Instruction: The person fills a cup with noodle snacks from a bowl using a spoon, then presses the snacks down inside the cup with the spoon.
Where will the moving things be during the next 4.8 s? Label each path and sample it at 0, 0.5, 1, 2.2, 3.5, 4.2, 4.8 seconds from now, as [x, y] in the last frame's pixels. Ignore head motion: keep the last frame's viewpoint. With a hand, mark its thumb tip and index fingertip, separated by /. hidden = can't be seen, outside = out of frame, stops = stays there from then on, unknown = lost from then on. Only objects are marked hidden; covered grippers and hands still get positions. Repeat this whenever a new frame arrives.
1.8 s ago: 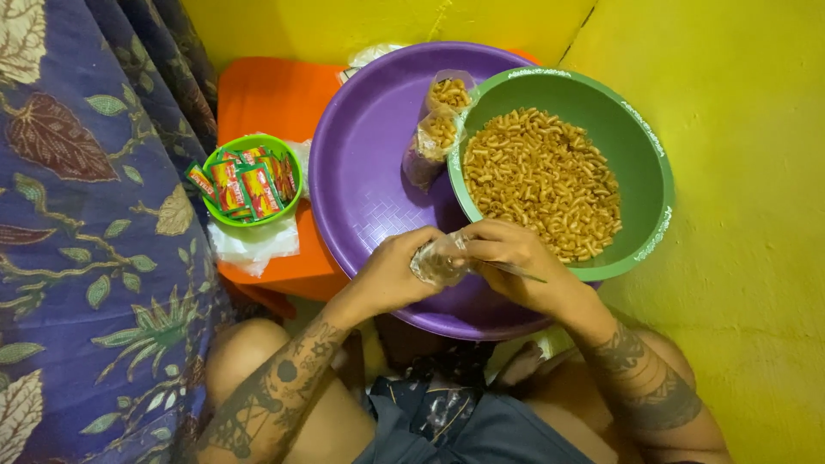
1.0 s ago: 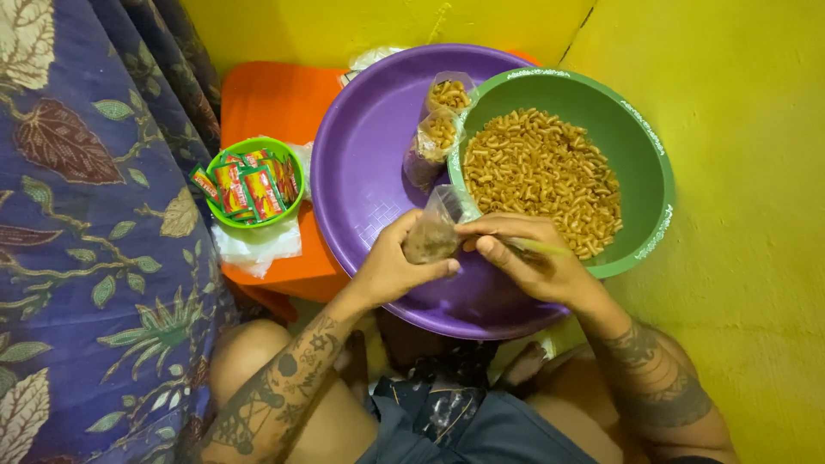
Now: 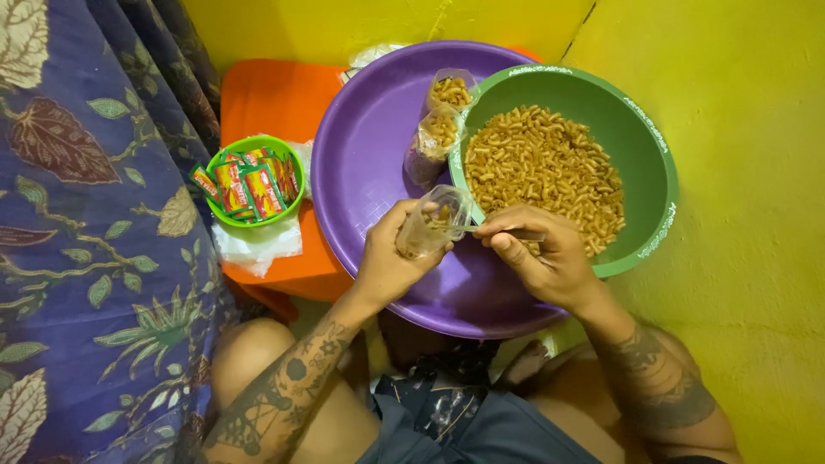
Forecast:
clear plastic snack cup (bag): [432, 223] [437, 224] [437, 220] [435, 215] [426, 212] [440, 225] [436, 239]
metal spoon: [487, 231] [489, 235] [497, 225] [531, 232] [581, 160] [495, 244] [486, 247]
left hand: [455, 247]/[438, 208] [450, 251]/[438, 212] [446, 247]/[436, 212] [439, 245]/[430, 209] [435, 238]/[412, 193] [444, 261]/[438, 216] [435, 268]/[439, 231]
right hand: [494, 238]/[482, 235] [487, 239]/[477, 238] [516, 232]/[502, 227] [521, 225]/[507, 218] [630, 135]/[608, 147] [483, 243]/[470, 240] [472, 247]/[460, 242]

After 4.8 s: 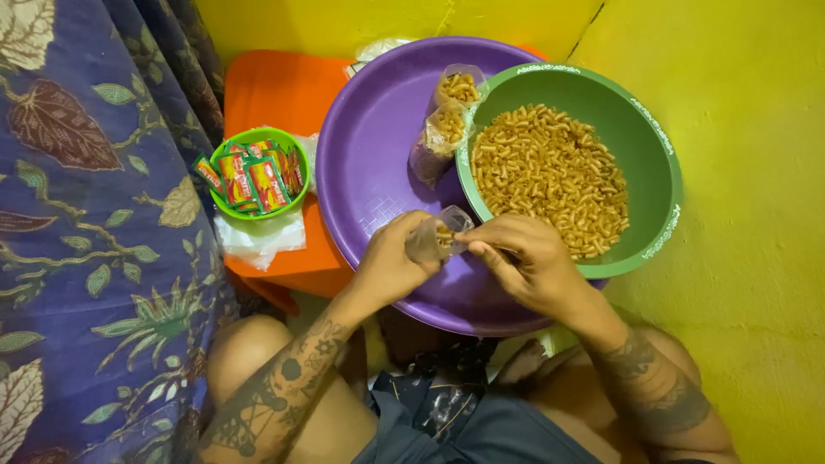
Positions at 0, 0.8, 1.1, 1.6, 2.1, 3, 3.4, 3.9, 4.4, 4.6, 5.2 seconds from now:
clear plastic snack cup (bag): [437, 236] [432, 232] [430, 237] [430, 237] [433, 231] [447, 184] [447, 188] [446, 222] [442, 226] [443, 225] [439, 235]
metal spoon: [487, 245] [486, 249] [480, 246] [479, 250] [485, 241] [561, 169] [577, 161] [581, 173] [492, 240] [504, 232] [484, 266]
left hand: [435, 265]/[440, 228] [441, 256]/[441, 221] [434, 255]/[435, 222] [435, 256]/[440, 224] [436, 252]/[438, 215] [476, 196]/[455, 173] [475, 211]/[453, 184] [461, 249]/[445, 221] [454, 254]/[445, 224] [455, 252]/[448, 224] [440, 267]/[452, 209]
right hand: [473, 245]/[461, 239] [473, 255]/[465, 244] [464, 245]/[453, 243] [457, 249]/[445, 246] [471, 249]/[459, 236] [581, 160]/[574, 164] [614, 139]/[595, 147] [618, 147]/[605, 159] [478, 236]/[472, 230] [494, 237]/[487, 223] [454, 261]/[452, 252]

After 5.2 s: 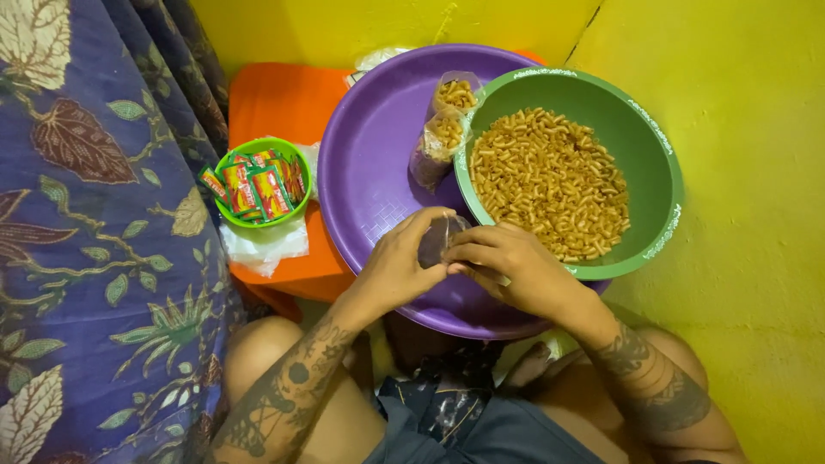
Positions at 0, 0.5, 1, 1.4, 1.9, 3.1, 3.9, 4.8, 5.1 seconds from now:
metal spoon: [485, 271] [488, 270] [484, 272] [483, 264] [494, 266] [488, 265] [498, 244] [496, 249] [487, 256]
left hand: [442, 272]/[453, 215] [443, 262]/[435, 256] [430, 284]/[437, 223] [426, 277]/[441, 228] [429, 272]/[436, 226] [422, 272]/[438, 224] [426, 272]/[436, 221] stops
right hand: [456, 267]/[453, 258] [461, 266]/[453, 257] [462, 267]/[449, 263] [465, 261]/[454, 255] [481, 258]/[462, 250] [472, 259]/[459, 252] [483, 242]/[475, 235] [482, 244]/[472, 239] [472, 253]/[463, 247]

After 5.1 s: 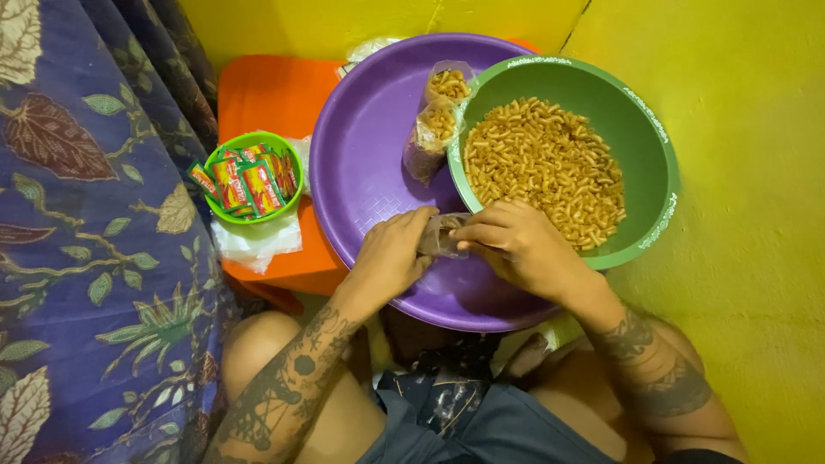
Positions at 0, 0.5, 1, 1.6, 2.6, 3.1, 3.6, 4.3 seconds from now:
metal spoon: [485, 246] [485, 250] [485, 255] [488, 253] [486, 245] [487, 249] [492, 249] [541, 187]
left hand: [426, 262]/[435, 212] [426, 261]/[437, 210] [422, 262]/[432, 210] [425, 262]/[432, 210] [421, 261]/[430, 206] [420, 256]/[427, 204] [420, 260]/[430, 208] [421, 257]/[419, 218]
right hand: [470, 243]/[461, 238] [471, 244]/[461, 239] [467, 249]/[456, 244] [466, 245]/[457, 238] [478, 242]/[459, 232] [471, 244]/[453, 234] [477, 243]/[459, 235] [537, 188]/[522, 182]

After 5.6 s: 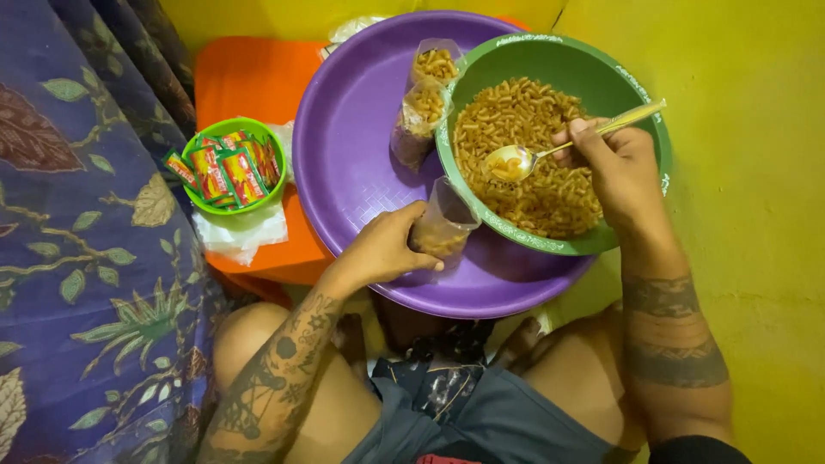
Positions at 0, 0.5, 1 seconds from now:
clear plastic snack cup (bag): [443, 222] [435, 215] [423, 225]
metal spoon: [574, 142] [487, 211] [481, 237]
left hand: [434, 269]/[424, 226] [431, 257]/[418, 218] [416, 254]/[423, 211]
right hand: [580, 120]/[562, 136] [469, 214]/[460, 206] [462, 226]/[445, 221]

